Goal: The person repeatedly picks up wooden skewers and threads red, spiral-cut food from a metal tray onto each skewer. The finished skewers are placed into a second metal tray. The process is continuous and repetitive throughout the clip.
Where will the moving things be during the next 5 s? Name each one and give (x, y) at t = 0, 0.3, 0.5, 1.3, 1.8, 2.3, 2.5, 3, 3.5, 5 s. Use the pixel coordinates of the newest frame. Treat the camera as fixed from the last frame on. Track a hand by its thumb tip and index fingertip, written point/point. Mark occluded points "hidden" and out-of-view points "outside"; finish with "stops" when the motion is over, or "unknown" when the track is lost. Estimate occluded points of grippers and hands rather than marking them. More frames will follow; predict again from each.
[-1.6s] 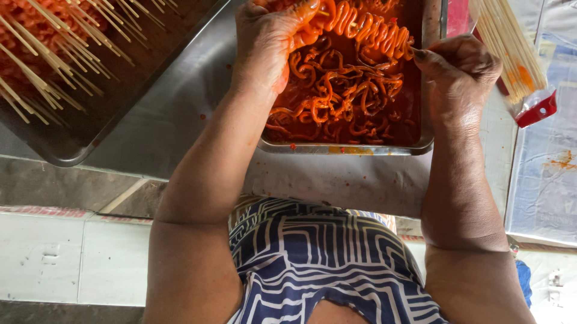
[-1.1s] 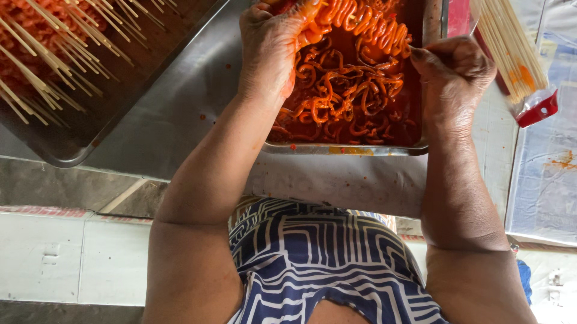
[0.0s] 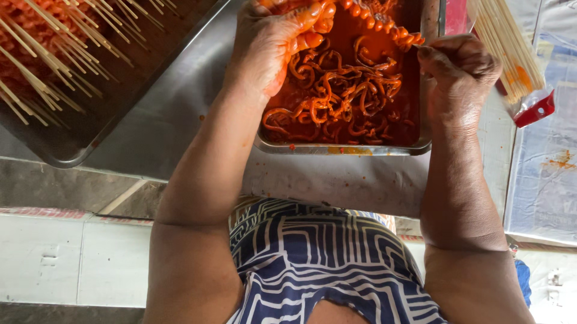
wooden skewer threaded with red food: (374, 20) (369, 19) (364, 24) (350, 25) (345, 26) (345, 16) (337, 14) (338, 15) (329, 23) (344, 14)
left hand: (317, 3)/(316, 0) (314, 1)/(309, 0) outside/(310, 0) (315, 5)/(309, 3) (314, 3)/outside outside (343, 19)/outside (323, 2)/outside outside (353, 32)/(329, 39)
right hand: (425, 53)/(432, 51) (426, 56)/(439, 56) (423, 58)/(434, 52) (417, 60)/(420, 59) (393, 66)/(396, 66) (388, 65)/(391, 70) (381, 67)/(383, 69) (384, 70)/(385, 70) (384, 70)/(386, 70) (385, 75)/(384, 74)

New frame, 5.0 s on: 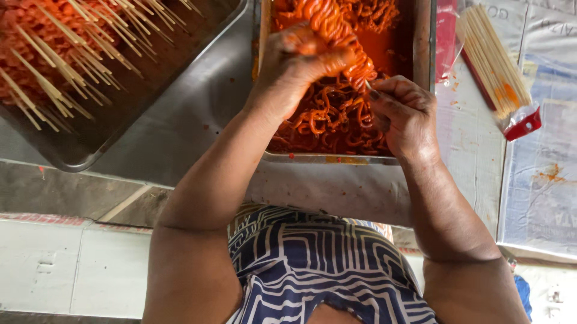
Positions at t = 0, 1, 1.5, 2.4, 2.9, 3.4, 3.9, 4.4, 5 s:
wooden skewer threaded with red food: (337, 36) outside outside hidden hidden hidden hidden hidden hidden
left hand: (345, 53)/(324, 58) (308, 49)/(306, 46) (328, 59)/(327, 49) (337, 62)/(333, 46) (319, 75)/(319, 79) (298, 58)/(300, 45) (341, 84)/(342, 72) (323, 77)/(326, 66) (328, 77)/(335, 62)
right hand: (374, 92)/(374, 91) (383, 59)/(380, 56) outside outside outside (545, 76)/(546, 68) (427, 84)/(450, 42) (453, 77)/(457, 78) (423, 94)/(432, 96)

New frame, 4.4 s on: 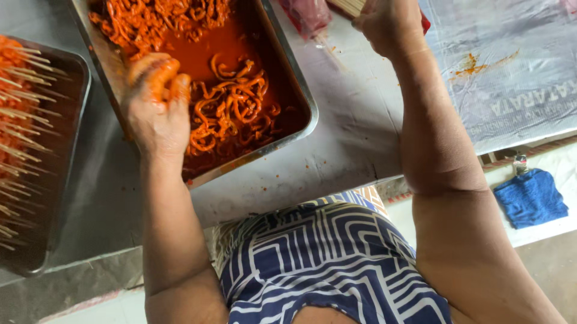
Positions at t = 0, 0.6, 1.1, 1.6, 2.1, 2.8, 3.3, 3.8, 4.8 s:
bare wooden skewer: hidden hidden (377, 63) (398, 26) (330, 14) hidden hidden hidden hidden
strand of red marinated food: hidden hidden hidden hidden hidden (223, 93) (215, 87) (206, 81) (176, 106)
left hand: (180, 81)/(172, 70) (187, 79)/(181, 62) (201, 80)/(197, 69) (266, 50)/(260, 51) (199, 25)/(207, 30) (219, 104)/(227, 92) (261, 83)/(262, 87) (204, 70)/(204, 73) (175, 97)/(172, 100)
right hand: (355, 20)/(360, 19) (331, 49)/(342, 48) (407, 79)/(410, 86) (427, 65)/(419, 61) (347, 6)/(344, 17) (347, 12)/(354, 34) (352, 11)/(357, 34) (355, 6)/(360, 31) outside/(364, 23)

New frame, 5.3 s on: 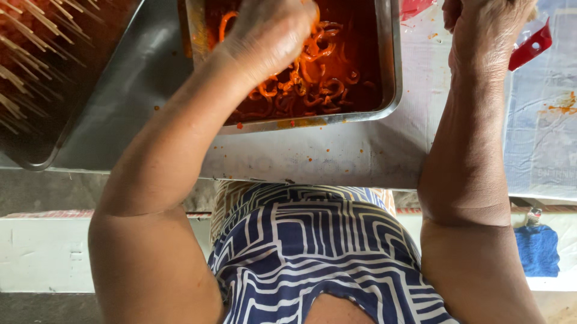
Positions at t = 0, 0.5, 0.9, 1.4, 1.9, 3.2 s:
bare wooden skewer: hidden hidden hidden hidden outside (316, 7)
strand of red marinated food: (256, 49) (274, 50) (276, 38) (258, 24) (252, 9) (245, 7)
right hand: outside/(461, 8) outside/(452, 11) outside/(447, 14) (445, 7)/(435, 9) (384, 38)/(375, 34) (369, 52)/(364, 46)

